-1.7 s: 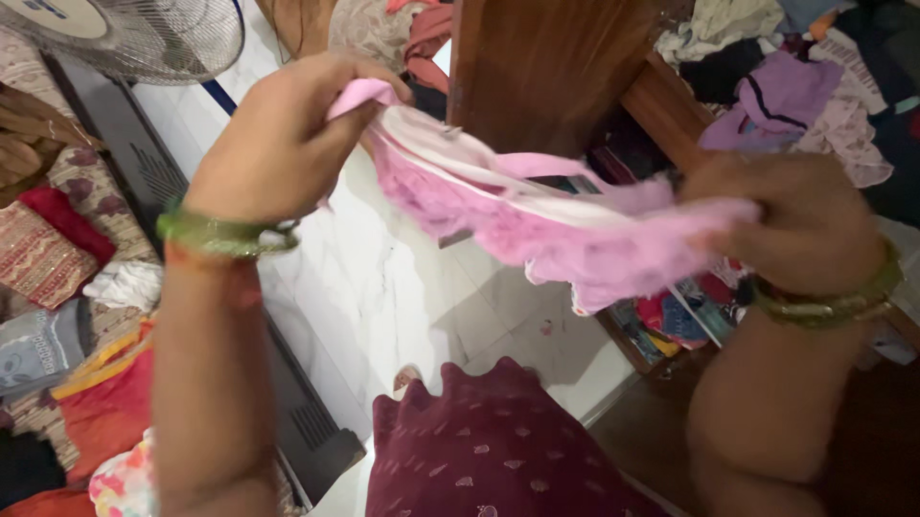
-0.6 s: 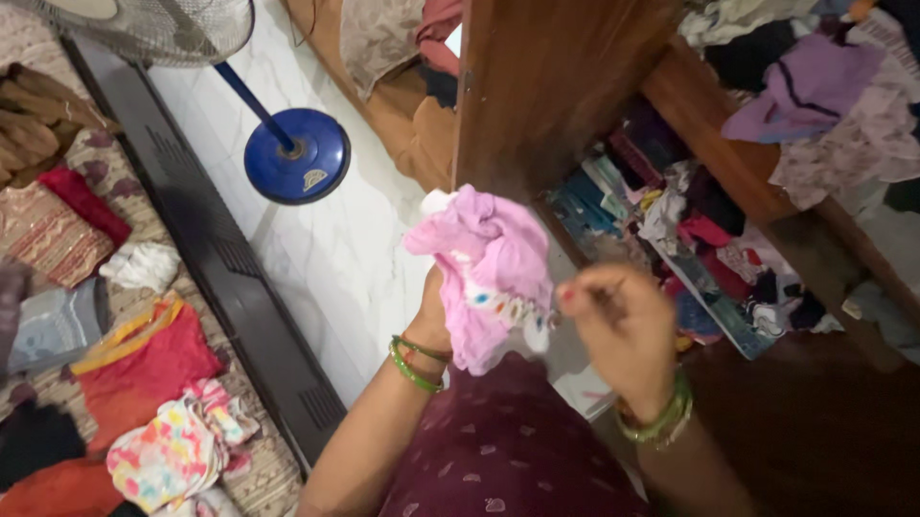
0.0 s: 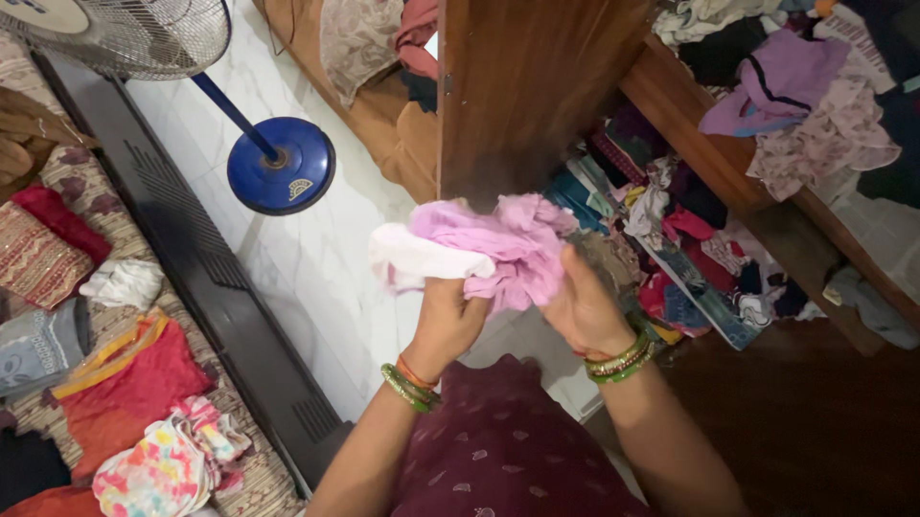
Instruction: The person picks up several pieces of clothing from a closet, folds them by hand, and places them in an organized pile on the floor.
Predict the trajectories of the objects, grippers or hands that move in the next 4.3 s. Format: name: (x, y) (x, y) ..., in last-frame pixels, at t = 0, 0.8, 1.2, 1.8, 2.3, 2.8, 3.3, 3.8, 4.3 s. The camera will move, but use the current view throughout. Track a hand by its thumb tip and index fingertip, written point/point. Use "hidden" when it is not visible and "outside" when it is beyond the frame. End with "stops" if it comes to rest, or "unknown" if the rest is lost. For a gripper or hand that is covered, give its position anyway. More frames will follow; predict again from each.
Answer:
pink garment with flower trim: (482, 253) (519, 266) (541, 258) (529, 237) (503, 289) (510, 294) (530, 281) (529, 277) (533, 259)
left hand: (484, 285)/(490, 267) (481, 260)/(492, 241) (505, 278)/(518, 282) (531, 305)/(509, 261) (463, 258)/(492, 277) (474, 255)/(478, 255) (504, 285)/(482, 257) (483, 295)/(463, 243) (477, 285)/(475, 264)
right hand: (568, 247)/(511, 225) (559, 232)/(534, 223) (634, 182)/(607, 216) (542, 214)/(524, 242) (582, 215)/(568, 186) (564, 237)/(570, 277) (572, 231)/(567, 264) (592, 200)/(559, 206) (581, 211)/(562, 197)

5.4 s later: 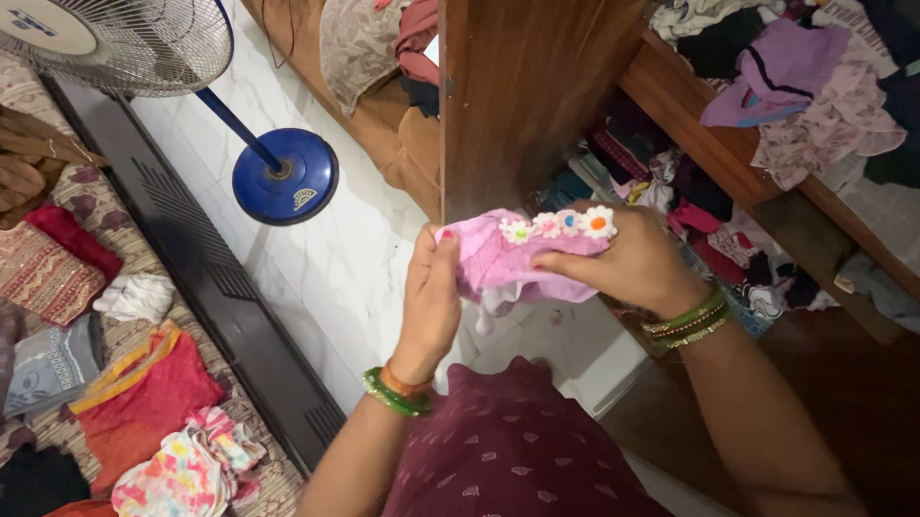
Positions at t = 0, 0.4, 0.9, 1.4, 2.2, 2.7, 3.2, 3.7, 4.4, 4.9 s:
pink garment with flower trim: (517, 258) (531, 283) (534, 295) (508, 278) (536, 289) (558, 272) (536, 297) (499, 297) (382, 244) (356, 347)
left hand: (448, 234)/(467, 248) (485, 256)/(485, 279) (488, 280)/(514, 288) (439, 245)/(427, 256) (509, 239)/(512, 237) (538, 248)/(543, 280) (510, 261)/(535, 293) (457, 246)/(465, 233) (303, 243)/(355, 193) (277, 324)/(357, 283)
right hand: (544, 263)/(560, 226) (556, 258)/(578, 244) (566, 245)/(580, 238) (557, 238)/(559, 235) (545, 274)/(530, 258) (580, 241)/(594, 229) (548, 236)/(559, 224) (544, 256)/(524, 238) (450, 388)/(440, 392) (442, 260)/(417, 262)

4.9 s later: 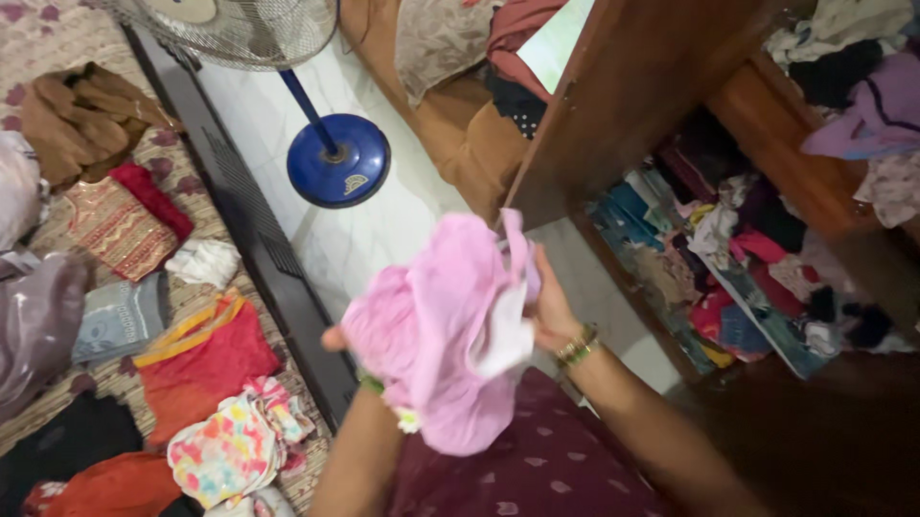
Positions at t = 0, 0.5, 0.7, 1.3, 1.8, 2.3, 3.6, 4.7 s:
pink garment with flower trim: (446, 327) (437, 261) (421, 272) (427, 250) (421, 195) (433, 161) (452, 110) (458, 140)
left hand: (388, 296)/(458, 265) (272, 355)/(310, 311) (269, 332)/(303, 295) (417, 260)/(413, 237) (324, 199)/(314, 208) (324, 118)/(328, 98) (359, 32)/(363, 30) (432, 64)/(440, 62)
right hand: (532, 251)/(501, 252) (547, 184)/(514, 164) (520, 192)/(494, 180) (401, 240)/(380, 221) (487, 122)/(479, 99) (486, 92)/(474, 68) (445, 69)/(451, 42) (472, 110)/(474, 108)

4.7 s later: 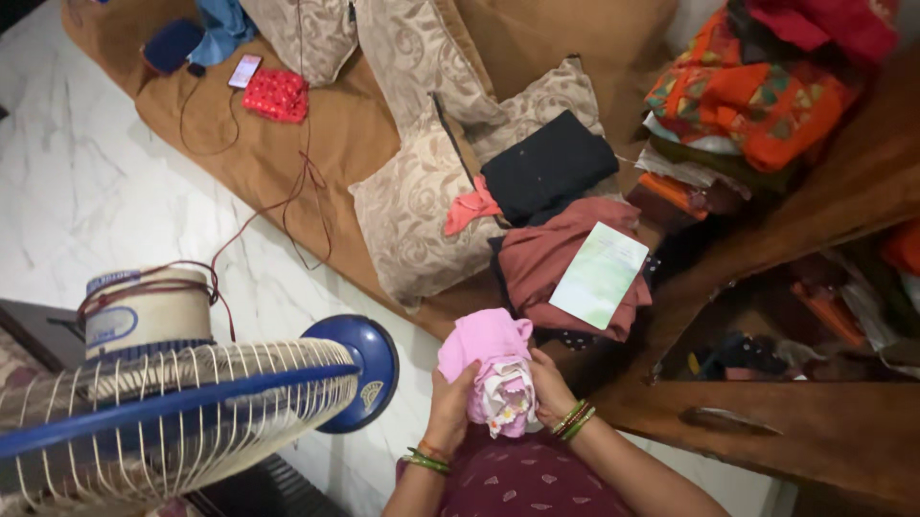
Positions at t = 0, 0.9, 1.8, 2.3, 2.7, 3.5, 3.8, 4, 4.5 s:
pink garment with flower trim: (492, 368) (445, 156) (445, 156) (445, 156) (445, 156) hidden hidden hidden hidden
left hand: (478, 365)/(473, 341) (526, 314)/(500, 276) outside/(492, 483) (462, 503)/(451, 458) (519, 477)/(520, 430) outside outside/(861, 486) (885, 488)/(891, 433) outside
right hand: (515, 358)/(510, 347) (529, 316)/(526, 306) (513, 505)/(495, 480) (473, 492)/(484, 452) (525, 483)/(557, 447) outside outside/(832, 510) (869, 475)/(881, 465) outside

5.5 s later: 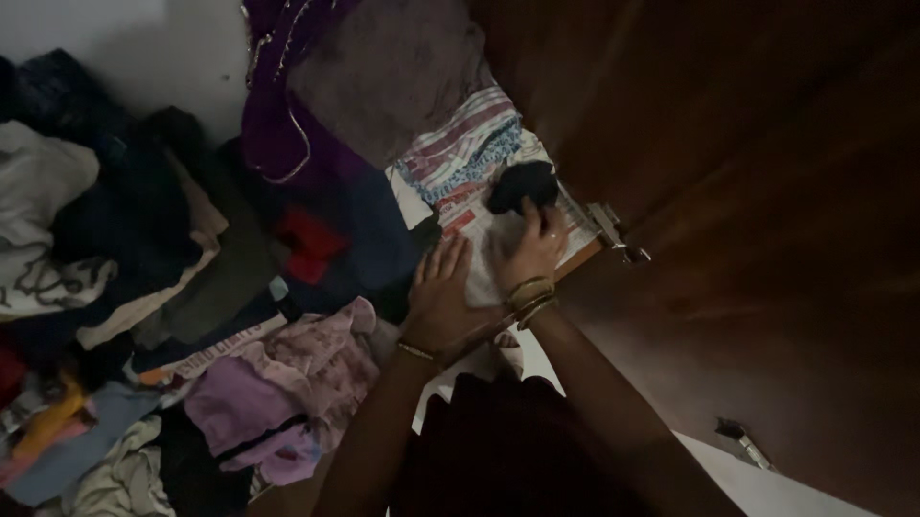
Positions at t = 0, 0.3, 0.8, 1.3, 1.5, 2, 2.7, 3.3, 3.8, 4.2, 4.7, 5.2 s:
small dark navy garment: (522, 187) (523, 182) (485, 266) (574, 206) (503, 297) (490, 393) (466, 436) outside outside outside outside outside
left hand: (506, 310)/(463, 235) (512, 282)/(480, 224) (501, 273)/(461, 235) (479, 311)/(463, 290) (479, 343)/(480, 325) (455, 441)/(431, 442) outside outside outside outside outside outside
right hand: (493, 238)/(527, 199) (519, 206)/(539, 178) (503, 285)/(507, 264) (588, 226)/(593, 204) (530, 328)/(515, 307) (471, 426)/(462, 409) (442, 497)/(435, 498) outside outside outside outside outside

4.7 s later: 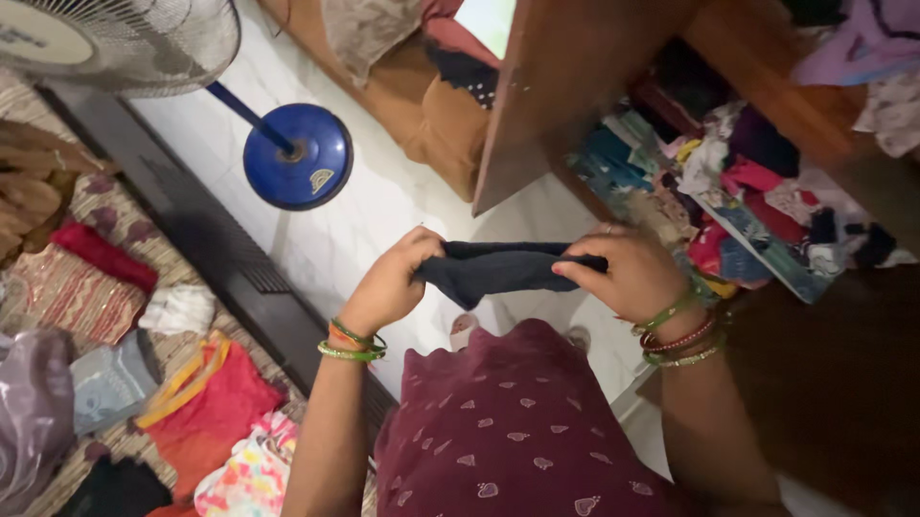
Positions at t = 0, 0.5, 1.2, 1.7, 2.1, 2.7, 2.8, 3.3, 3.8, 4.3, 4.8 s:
small dark navy garment: (503, 270) (478, 267) (484, 264) (430, 288) (479, 320) (458, 347) (450, 350) (430, 382) (343, 439) (260, 496) (215, 503)
left hand: (417, 277)/(442, 261) (420, 266)/(401, 278) (397, 275)/(402, 273) (374, 282)/(393, 266) (425, 323)/(437, 312) (428, 398)/(430, 378) (421, 409)/(421, 387) (399, 433)/(405, 404) (350, 443)/(347, 420) outside/(262, 492) outside/(185, 507)
right hand: (560, 271)/(568, 257) (545, 253)/(553, 242) (572, 244)/(571, 222) (529, 298)/(518, 285) (512, 286)/(513, 282) (477, 289)/(473, 297) (479, 291)/(465, 303) (451, 343)/(447, 333) (369, 451)/(337, 441) (304, 503)/(256, 502) (193, 461)/(199, 486)

